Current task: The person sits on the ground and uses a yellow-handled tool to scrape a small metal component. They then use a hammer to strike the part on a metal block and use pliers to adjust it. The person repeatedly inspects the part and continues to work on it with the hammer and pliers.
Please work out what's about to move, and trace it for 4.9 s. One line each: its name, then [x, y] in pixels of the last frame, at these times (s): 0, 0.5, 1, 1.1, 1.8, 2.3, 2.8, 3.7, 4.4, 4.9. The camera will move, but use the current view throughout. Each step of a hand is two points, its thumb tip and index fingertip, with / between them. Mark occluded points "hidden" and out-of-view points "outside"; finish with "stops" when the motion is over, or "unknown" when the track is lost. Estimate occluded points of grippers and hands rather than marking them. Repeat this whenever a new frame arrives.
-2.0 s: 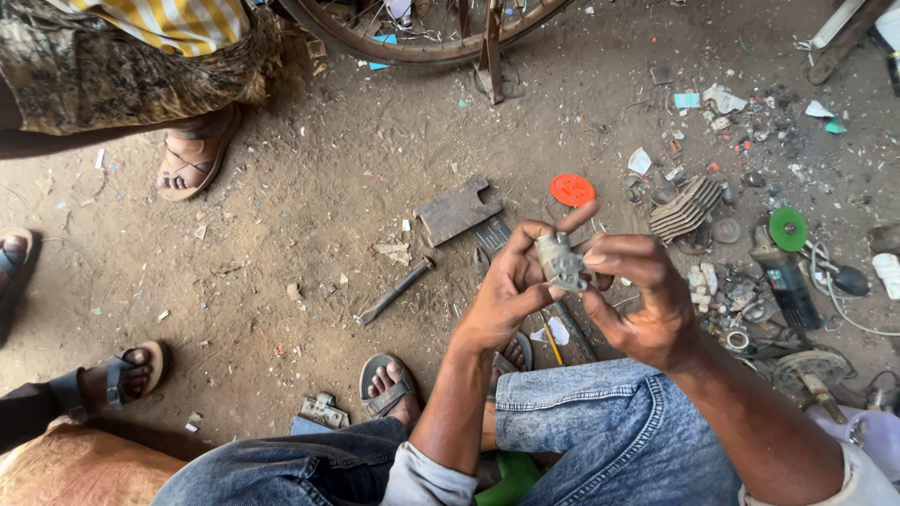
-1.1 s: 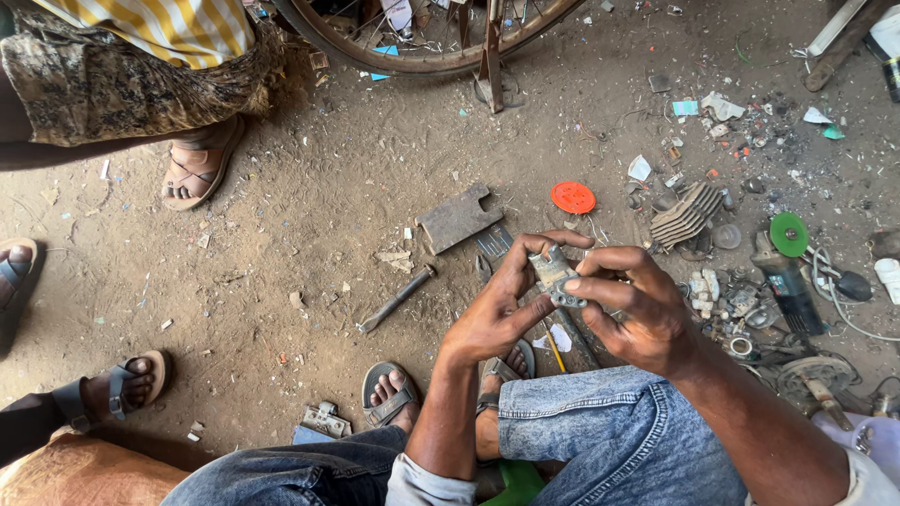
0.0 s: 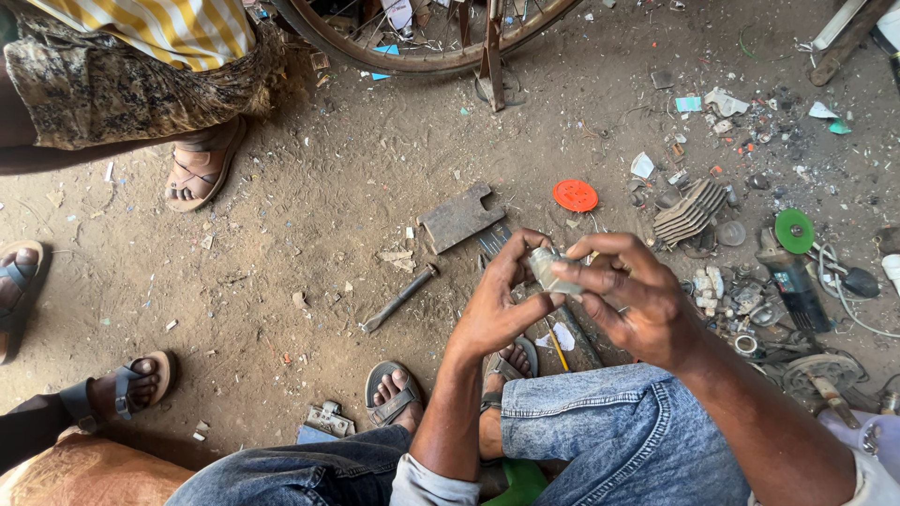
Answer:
small cylindrical metal component: [554, 271] [563, 254] [521, 228] [495, 222] [458, 230] [454, 234] [451, 237] [451, 236] [452, 233] [446, 229]
metal hammer: [581, 337] [581, 337] [581, 337] [581, 337] [581, 337] [581, 337] [581, 337] [557, 240] [539, 251] [531, 256]
steel chisel: [399, 299] [399, 299] [399, 299] [399, 299] [399, 299] [399, 299] [399, 299] [409, 285] [381, 301] [381, 301]
left hand: [558, 297]/[552, 252] [566, 276]/[548, 253] [522, 246]/[509, 218] [497, 235]/[484, 213] [444, 232]/[447, 205] [449, 233]/[448, 215] [438, 242]/[430, 216] [403, 302]/[396, 286] [459, 240]/[460, 212] [443, 228]/[441, 211]
right hand: [579, 296]/[561, 269] [580, 267]/[584, 233] [550, 237]/[548, 223] [528, 225]/[525, 213] [521, 306]/[519, 295] [517, 313]/[514, 302] [520, 308]/[518, 297] [550, 314]/[562, 296] [543, 314]/[557, 306] [542, 313]/[550, 310]

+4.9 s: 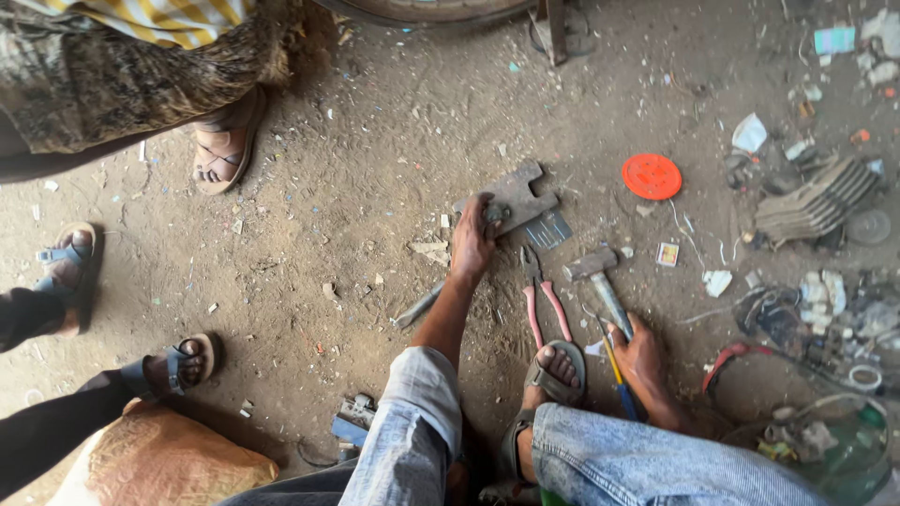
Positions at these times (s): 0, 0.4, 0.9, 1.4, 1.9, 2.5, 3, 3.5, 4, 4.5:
small cylindrical metal component: [496, 214] [491, 222] [479, 228] [491, 227] [496, 225] [494, 220] [541, 261] [659, 370] [656, 380] [648, 393]
metal hammer: [605, 288] [571, 269] [518, 243] [536, 230] [539, 228] [587, 271] [626, 360] stops
left hand: [492, 223]/[490, 202] [495, 234]/[487, 209] [492, 235]/[483, 212] [493, 236]/[483, 211] [492, 237]/[485, 212] [491, 234]/[485, 210] [546, 310]/[540, 261] outside/[701, 418] outside/[685, 409] outside/[676, 427]
right hand: [610, 323]/[620, 317] [584, 308]/[589, 310] [535, 271]/[542, 266] [545, 264]/[556, 263] [550, 262]/[560, 268] [596, 300]/[605, 307] [647, 296]/[649, 277] outside outside outside

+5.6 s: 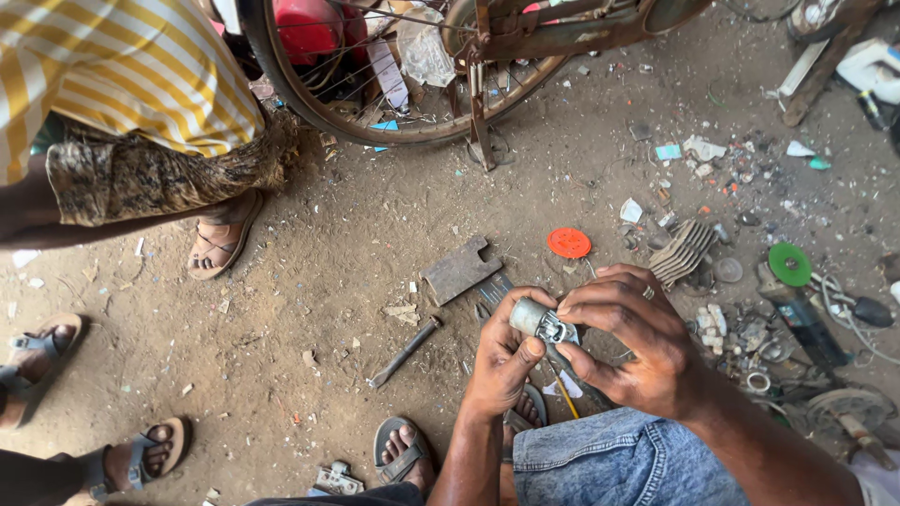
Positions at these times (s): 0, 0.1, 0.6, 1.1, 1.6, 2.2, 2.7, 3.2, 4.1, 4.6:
small cylindrical metal component: [541, 322] [541, 321] [544, 319] [541, 315] [459, 290] [445, 282] [444, 278] [456, 224] [441, 263] [439, 276]
pink-handled pliers: [482, 315] [482, 315] [482, 315] [482, 315] [482, 315] [504, 341] [497, 226] [549, 234] [509, 291] [506, 301]
left hand: [541, 345]/[546, 302] [539, 345]/[547, 303] [542, 344]/[549, 302] [549, 337]/[549, 294] [427, 283]/[457, 274] [407, 272]/[440, 255] [413, 253]/[437, 244] [433, 186]/[458, 194] [437, 267]/[444, 251] [445, 280]/[442, 265]
right hand: [562, 345]/[568, 316] [562, 347]/[568, 317] [566, 349]/[564, 320] [567, 337]/[565, 317] [516, 324]/[523, 321] [512, 347]/[520, 334] [527, 265]/[518, 249] [539, 309]/[510, 268] [532, 351]/[518, 327] [537, 357]/[523, 326]

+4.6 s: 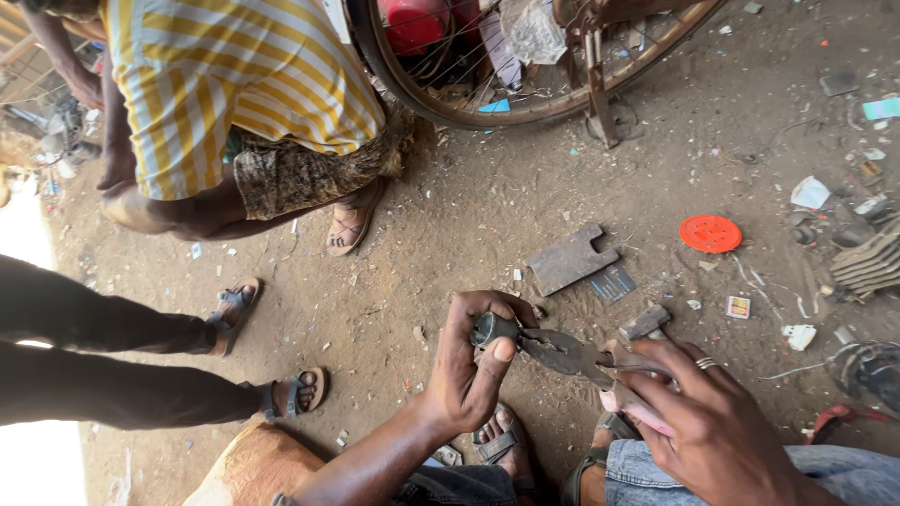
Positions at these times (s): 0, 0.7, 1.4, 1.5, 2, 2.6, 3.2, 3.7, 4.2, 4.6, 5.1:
small cylindrical metal component: [496, 332] [467, 341] [469, 336] [468, 341] [468, 338] [480, 329] [528, 392] [523, 373] [516, 350] [516, 348] [506, 337]
pink-handled pliers: [591, 363] [549, 392] [563, 374] [565, 392] [568, 392] [570, 401] [523, 459] hidden [586, 391] [609, 373] [627, 384]
left hand: [499, 343]/[504, 314] [487, 311]/[494, 334] [490, 306]/[499, 330] [487, 312]/[496, 335] [486, 311]/[496, 333] [501, 332]/[500, 335] [562, 428]/[552, 378] [553, 403]/[527, 351] [523, 365]/[508, 334] [519, 345]/[506, 327] [514, 335]/[507, 325]
right hand: [640, 419]/[624, 377] [600, 450]/[581, 417] [615, 439]/[602, 393] [607, 454]/[587, 416] [609, 467]/[586, 428] [613, 469]/[586, 439] [628, 418]/[600, 353] [653, 408]/[616, 328] [660, 405]/[650, 375] [652, 397]/[627, 358] [628, 409]/[613, 370]

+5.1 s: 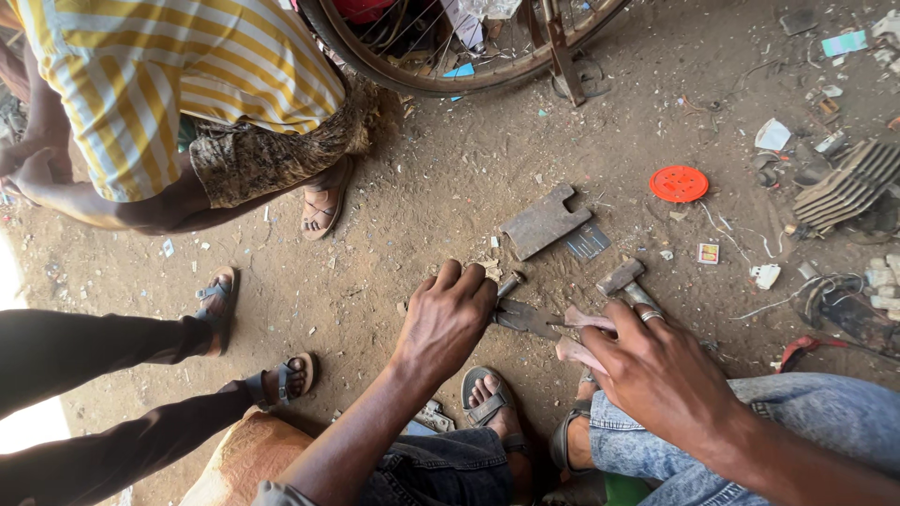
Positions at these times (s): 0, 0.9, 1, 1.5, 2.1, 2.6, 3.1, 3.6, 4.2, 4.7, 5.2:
small cylindrical metal component: [476, 305] [455, 287] [449, 290] [452, 298] [458, 316] [455, 321] [447, 330] [456, 337] [465, 333] [470, 328] [472, 321]
pink-handled pliers: [555, 329] [556, 322] [550, 327] [530, 350] [524, 371] [533, 374] [544, 352] [537, 340] [536, 353] stops
left hand: [485, 303]/[478, 294] [448, 268]/[469, 286] [440, 265]/[461, 279] [434, 255]/[467, 284] [416, 271]/[475, 306] [409, 291]/[456, 301] [396, 275]/[460, 305] [422, 297]/[457, 311] [449, 294]/[466, 315] [456, 288]/[462, 310] [454, 277]/[460, 306]
right hand: [602, 364]/[585, 328] [588, 367]/[573, 335] [578, 386]/[557, 359] [571, 409]/[554, 418] [573, 412]/[548, 433] [582, 416]/[564, 415] [589, 397]/[574, 370] [586, 375]/[571, 333] [572, 400]/[561, 365] [565, 403]/[556, 367] [565, 400]/[560, 366]

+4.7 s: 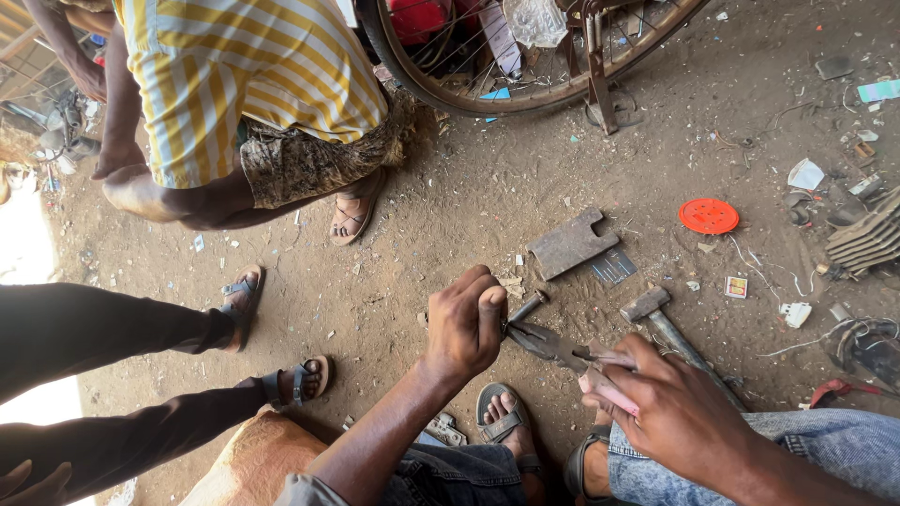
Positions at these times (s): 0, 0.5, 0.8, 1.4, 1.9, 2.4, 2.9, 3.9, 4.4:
small cylindrical metal component: [503, 327] [505, 321] [484, 333] [474, 328] [499, 310] [498, 310] [533, 313] [548, 276] [561, 274]
pink-handled pliers: [570, 354] [573, 353] [607, 314] [600, 328] [609, 365] [601, 343] [640, 338] [597, 373] [597, 373]
steel chisel: [526, 309] [526, 309] [526, 309] [526, 309] hidden hidden hidden [538, 300] [567, 314]
left hand: [494, 287]/[496, 311] [492, 277]/[493, 307] [475, 265]/[484, 308] [454, 250]/[486, 305] [457, 259]/[511, 292] [452, 260]/[506, 291] [549, 331]/[537, 289] [545, 284]/[550, 266] [563, 285]/[564, 267]
right hand: [589, 412]/[582, 377] [589, 410]/[586, 376] [630, 370]/[620, 352] [622, 373]/[619, 340] [645, 393]/[664, 382] [643, 378]/[665, 368] [666, 370]/[658, 358] [539, 323]/[530, 313] [590, 362]/[592, 347]

